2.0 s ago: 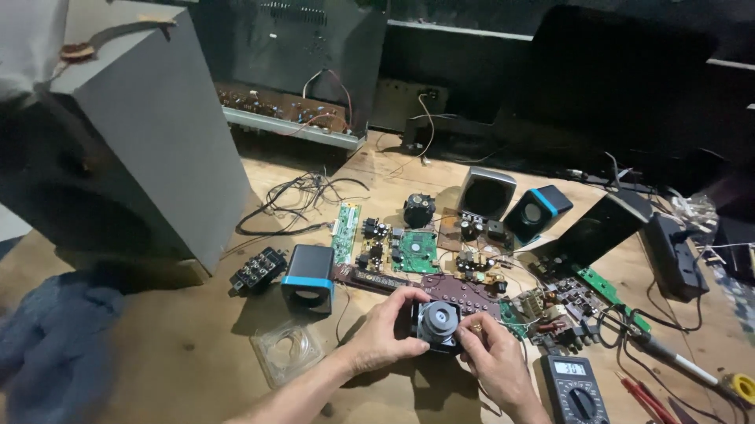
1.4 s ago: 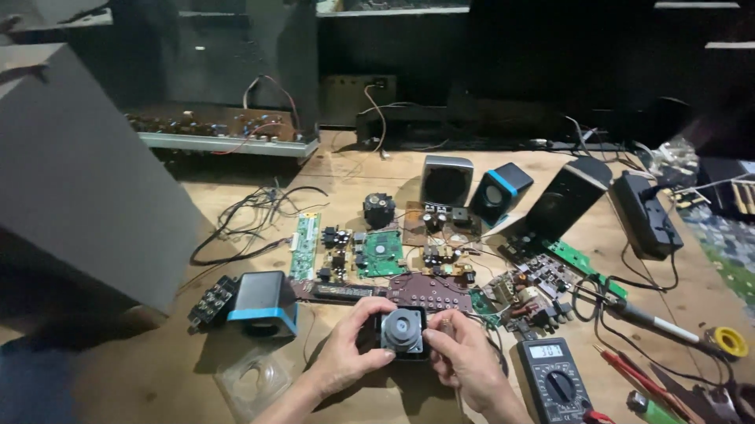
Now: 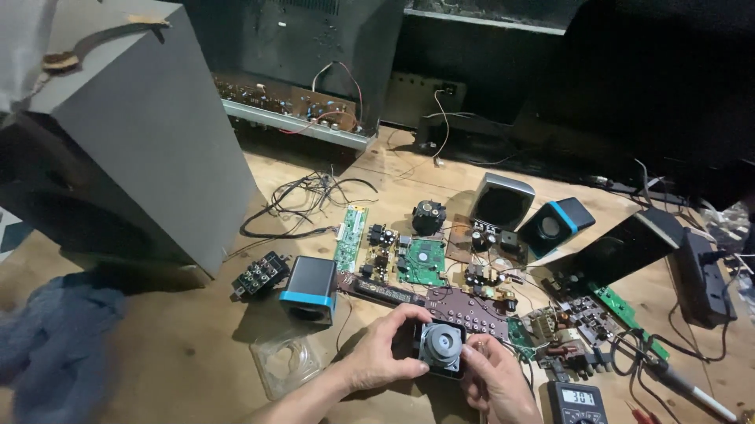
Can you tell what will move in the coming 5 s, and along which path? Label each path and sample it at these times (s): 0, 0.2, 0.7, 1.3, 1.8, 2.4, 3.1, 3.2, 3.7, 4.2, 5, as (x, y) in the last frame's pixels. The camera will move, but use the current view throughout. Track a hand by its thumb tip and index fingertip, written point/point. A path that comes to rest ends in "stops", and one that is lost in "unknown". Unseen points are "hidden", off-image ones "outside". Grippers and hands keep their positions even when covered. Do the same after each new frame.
left hand: (419, 368)/(427, 323) (418, 366)/(426, 323) (419, 368)/(428, 325) (417, 368)/(429, 323) (420, 367)/(432, 326) (420, 367)/(431, 327) (420, 367)/(432, 325) (420, 368)/(433, 324) (422, 368)/(433, 327) (409, 341)/(424, 318) (410, 339)/(423, 321)

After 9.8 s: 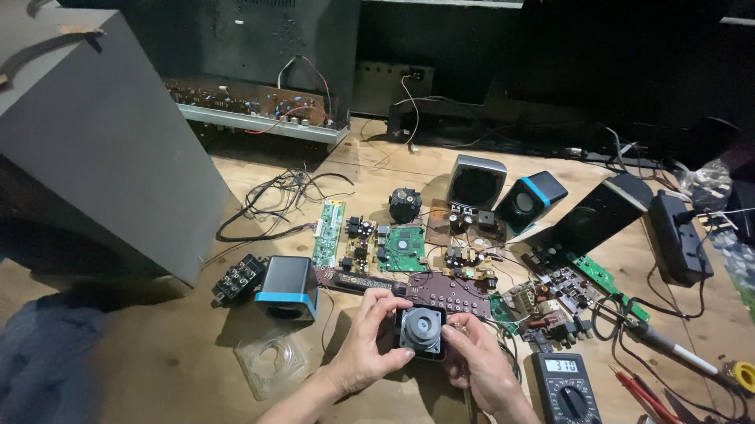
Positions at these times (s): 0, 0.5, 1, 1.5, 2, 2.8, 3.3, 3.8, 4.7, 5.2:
left hand: (408, 355)/(409, 307) (408, 356)/(410, 306) (409, 355)/(412, 309) (411, 359)/(410, 305) (408, 364)/(404, 305) (405, 360)/(406, 312) (405, 362)/(407, 316) (404, 363)/(407, 319) (403, 373)/(408, 325) (402, 373)/(410, 326)

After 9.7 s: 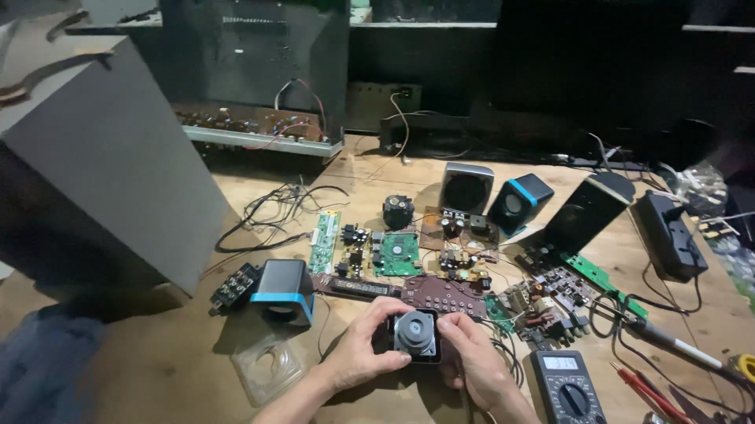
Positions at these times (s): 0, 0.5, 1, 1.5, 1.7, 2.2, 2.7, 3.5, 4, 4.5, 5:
left hand: (404, 360)/(412, 315) (385, 340)/(400, 310) (391, 335)/(400, 313) (391, 336)/(400, 317) (390, 336)/(399, 317) (391, 331)/(400, 316) (388, 343)/(399, 314) (386, 331)/(400, 314) (390, 330)/(400, 316) (393, 345)/(401, 318) (387, 337)/(401, 318)

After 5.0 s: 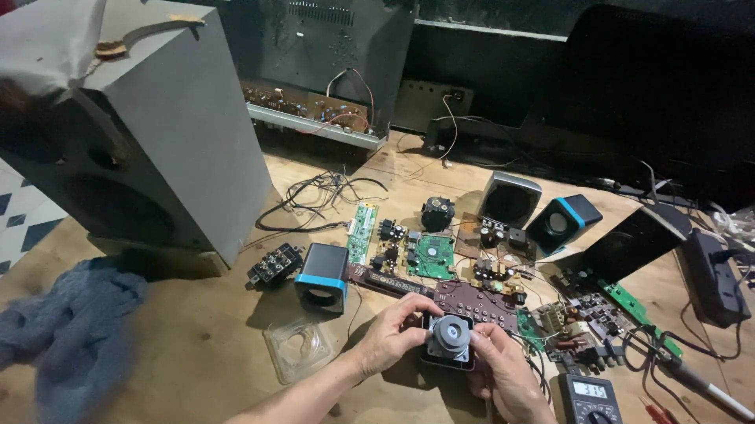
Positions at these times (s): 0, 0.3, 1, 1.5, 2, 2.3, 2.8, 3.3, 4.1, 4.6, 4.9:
left hand: (424, 334)/(439, 318) (421, 331)/(438, 317) (422, 333)/(439, 317) (421, 330)/(440, 318) (421, 328)/(439, 317) (423, 329)/(440, 317) (424, 327)/(440, 316) (426, 329)/(440, 315) (436, 362)/(442, 312) stops

